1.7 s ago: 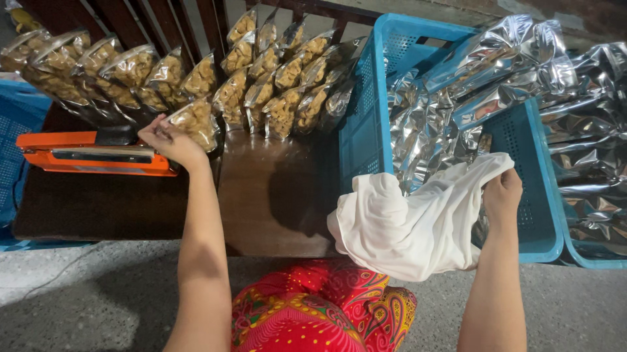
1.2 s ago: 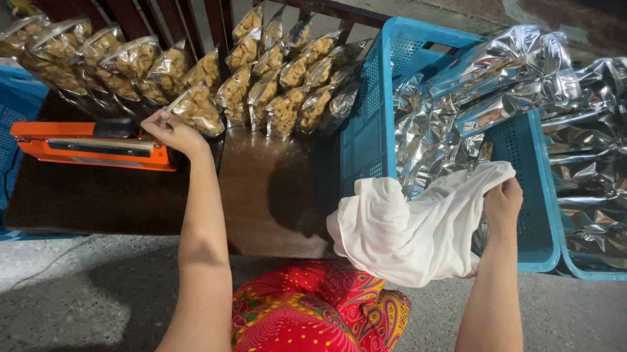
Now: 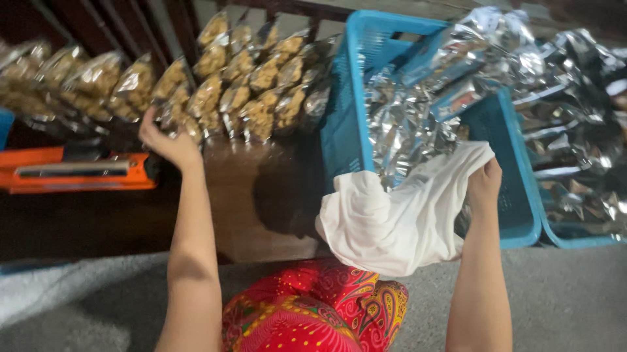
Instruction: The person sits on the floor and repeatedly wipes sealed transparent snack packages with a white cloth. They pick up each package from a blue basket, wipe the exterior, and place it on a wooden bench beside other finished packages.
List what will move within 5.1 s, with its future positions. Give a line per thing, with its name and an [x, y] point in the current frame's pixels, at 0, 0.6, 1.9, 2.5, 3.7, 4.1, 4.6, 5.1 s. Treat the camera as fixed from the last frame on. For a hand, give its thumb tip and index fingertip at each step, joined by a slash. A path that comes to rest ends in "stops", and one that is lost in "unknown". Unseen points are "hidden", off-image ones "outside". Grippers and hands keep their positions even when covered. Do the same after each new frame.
white cloth with cartoon print: [397, 217] [403, 203] [426, 228] [419, 232] [440, 239] [451, 240] stops
clear and foil snack package: [179, 115] [243, 125] stops
clear and foil snack package: [475, 88] [491, 82] [412, 163] [397, 180] [402, 202] [405, 206] [408, 207] [399, 206]
left hand: [178, 119]/[154, 111] [488, 101]/[496, 80] [471, 112]/[490, 111] [485, 149]/[460, 141] [489, 174]/[489, 178] [500, 175]/[495, 176] [509, 181]/[502, 183] [492, 167]/[469, 186]
right hand: [478, 154]/[473, 149] [499, 152]/[492, 146] [488, 183]/[490, 168] [476, 189]/[476, 183] [486, 197]/[500, 181] [489, 200]/[496, 180] [493, 195]/[497, 182] [493, 198]/[493, 185]

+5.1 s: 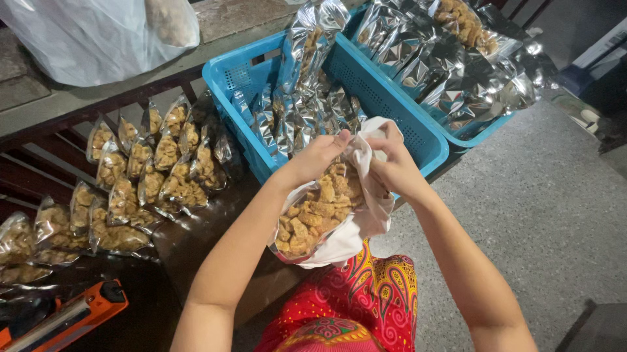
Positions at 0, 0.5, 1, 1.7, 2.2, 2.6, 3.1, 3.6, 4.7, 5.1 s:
white cloth with cartoon print: [358, 210] [360, 211] [362, 209] [367, 215] [380, 190] [379, 186] [379, 196] [381, 207] [370, 211] [369, 213]
clear and foil snack package: [316, 205] [318, 206] [316, 204] [317, 204] [322, 211] [321, 210] [324, 218] [324, 210] [322, 214] [319, 214]
left hand: [345, 135]/[349, 157] [350, 144]/[358, 146] [344, 138]/[349, 144] [336, 146]/[344, 149] [339, 139]/[356, 155] [337, 135]/[356, 156] [343, 146]/[357, 162] [340, 140]/[353, 156] [349, 146]/[344, 150] [344, 146]/[348, 145]
right hand: [359, 159]/[355, 148] [372, 174]/[367, 161] [361, 166]/[357, 152] [382, 192]/[375, 174] [361, 165]/[354, 148] [362, 163]/[353, 148] [369, 172]/[360, 156] [384, 187]/[374, 173] [350, 160]/[348, 157] [349, 161]/[347, 153]

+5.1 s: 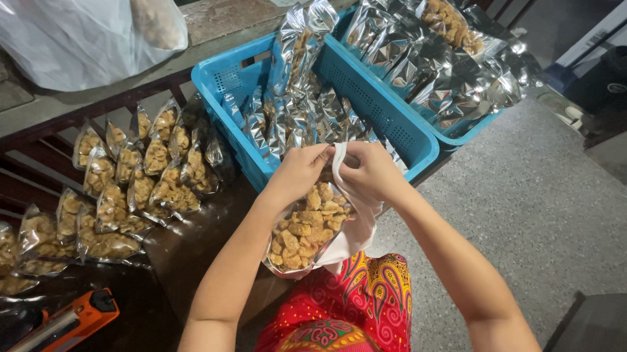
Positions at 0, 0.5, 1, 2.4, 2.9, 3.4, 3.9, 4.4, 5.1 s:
white cloth with cartoon print: [358, 215] [351, 236] [353, 234] [296, 221] [297, 220] [292, 196] [300, 200] [286, 195] [292, 228]
clear and foil snack package: [308, 217] [313, 212] [315, 210] [263, 194] [246, 185] [242, 166] [230, 165] [202, 168] [194, 170]
left hand: [331, 149]/[335, 147] [330, 144]/[325, 150] [335, 141]/[331, 143] [266, 249]/[270, 165] [198, 226]/[237, 193] [205, 209]/[239, 187] [199, 213]/[243, 176] [190, 191]/[211, 182] [153, 189]/[179, 176]
right hand: [336, 163]/[334, 156] [364, 186]/[362, 177] [371, 179]/[365, 184] [293, 153]/[277, 146] [293, 163]/[281, 146] [256, 222]/[266, 194] [273, 207]/[273, 175] [262, 223]/[272, 208] [265, 225]/[285, 203]

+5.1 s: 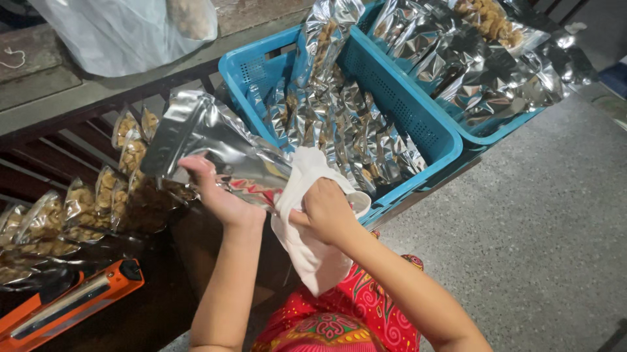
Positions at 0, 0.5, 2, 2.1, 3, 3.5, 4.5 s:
white cloth with cartoon print: [309, 215] [309, 216] [301, 185] [302, 189] [295, 170] [307, 180] [313, 185]
clear and foil snack package: [220, 152] [229, 150] [271, 150] [271, 148] [278, 148] [279, 146] [286, 141]
left hand: [183, 166]/[206, 156] [186, 159]/[210, 149] [238, 168]/[284, 145] [241, 175]/[268, 146] [248, 169]/[289, 147] [249, 170]/[275, 139] [250, 159]/[272, 130]
right hand: [283, 209]/[304, 190] [287, 211]/[305, 184] [283, 169]/[293, 150] [287, 167]/[298, 161] [282, 188]/[274, 170] [291, 179]/[301, 170] [290, 205]/[283, 183]

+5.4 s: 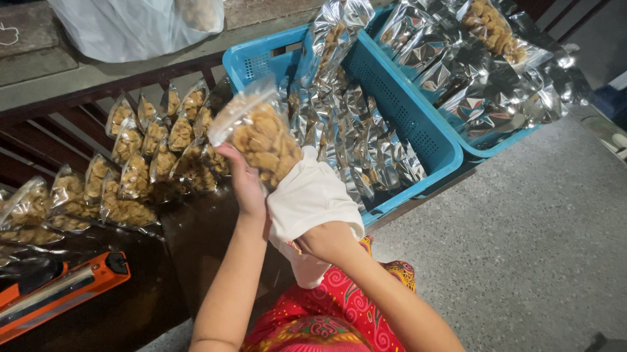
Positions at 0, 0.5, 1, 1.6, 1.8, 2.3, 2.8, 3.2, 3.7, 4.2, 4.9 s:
white cloth with cartoon print: [312, 205] [314, 213] [307, 212] [303, 225] [304, 228] [305, 230] [304, 228] [309, 231] [316, 230] [305, 221] [332, 219]
clear and foil snack package: [260, 139] [259, 137] [228, 120] [263, 123] [266, 125] [255, 138] [248, 127] [268, 134] [293, 138] [168, 146] outside
left hand: [220, 150]/[222, 133] [213, 151]/[227, 124] [165, 133]/[190, 95] [210, 129]/[234, 103] [213, 126]/[230, 101] [202, 138]/[230, 113] [193, 127]/[222, 99] [216, 126]/[231, 99] [246, 129]/[262, 108] [185, 139]/[164, 118] outside
right hand: [294, 233]/[286, 211] [298, 212]/[305, 202] [303, 231]/[296, 212] [312, 210]/[308, 190] [308, 216]/[308, 218] [316, 203]/[320, 196] [325, 193]/[323, 184] [338, 183]/[331, 180] [343, 179]/[340, 181] [334, 191]/[329, 171] [348, 178]/[345, 168]

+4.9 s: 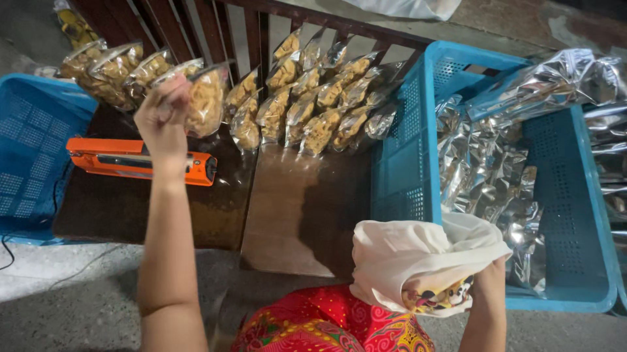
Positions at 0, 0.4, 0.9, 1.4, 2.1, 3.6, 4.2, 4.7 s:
white cloth with cartoon print: [426, 262] [429, 264] [427, 265] [425, 259] [462, 209] [477, 245] [515, 287] [538, 316]
clear and foil snack package: [204, 100] [217, 118] [218, 120] [216, 116] [254, 113] stops
clear and foil snack package: [529, 88] [529, 88] [529, 88] [529, 88] [529, 88] [405, 180] [426, 207] [448, 216]
left hand: [186, 92]/[187, 82] [207, 120]/[199, 115] [208, 120]/[202, 120] [219, 127]/[202, 113] [560, 103]/[574, 81] [495, 132]/[484, 133] [510, 189]/[501, 176] [553, 220]/[526, 203]
right hand: [476, 242]/[477, 229] [476, 243]/[480, 227] [474, 245]/[477, 226] [467, 238]/[473, 226] [570, 138]/[563, 141] [496, 200]/[497, 199] [507, 263]/[535, 269] [531, 292]/[579, 312]

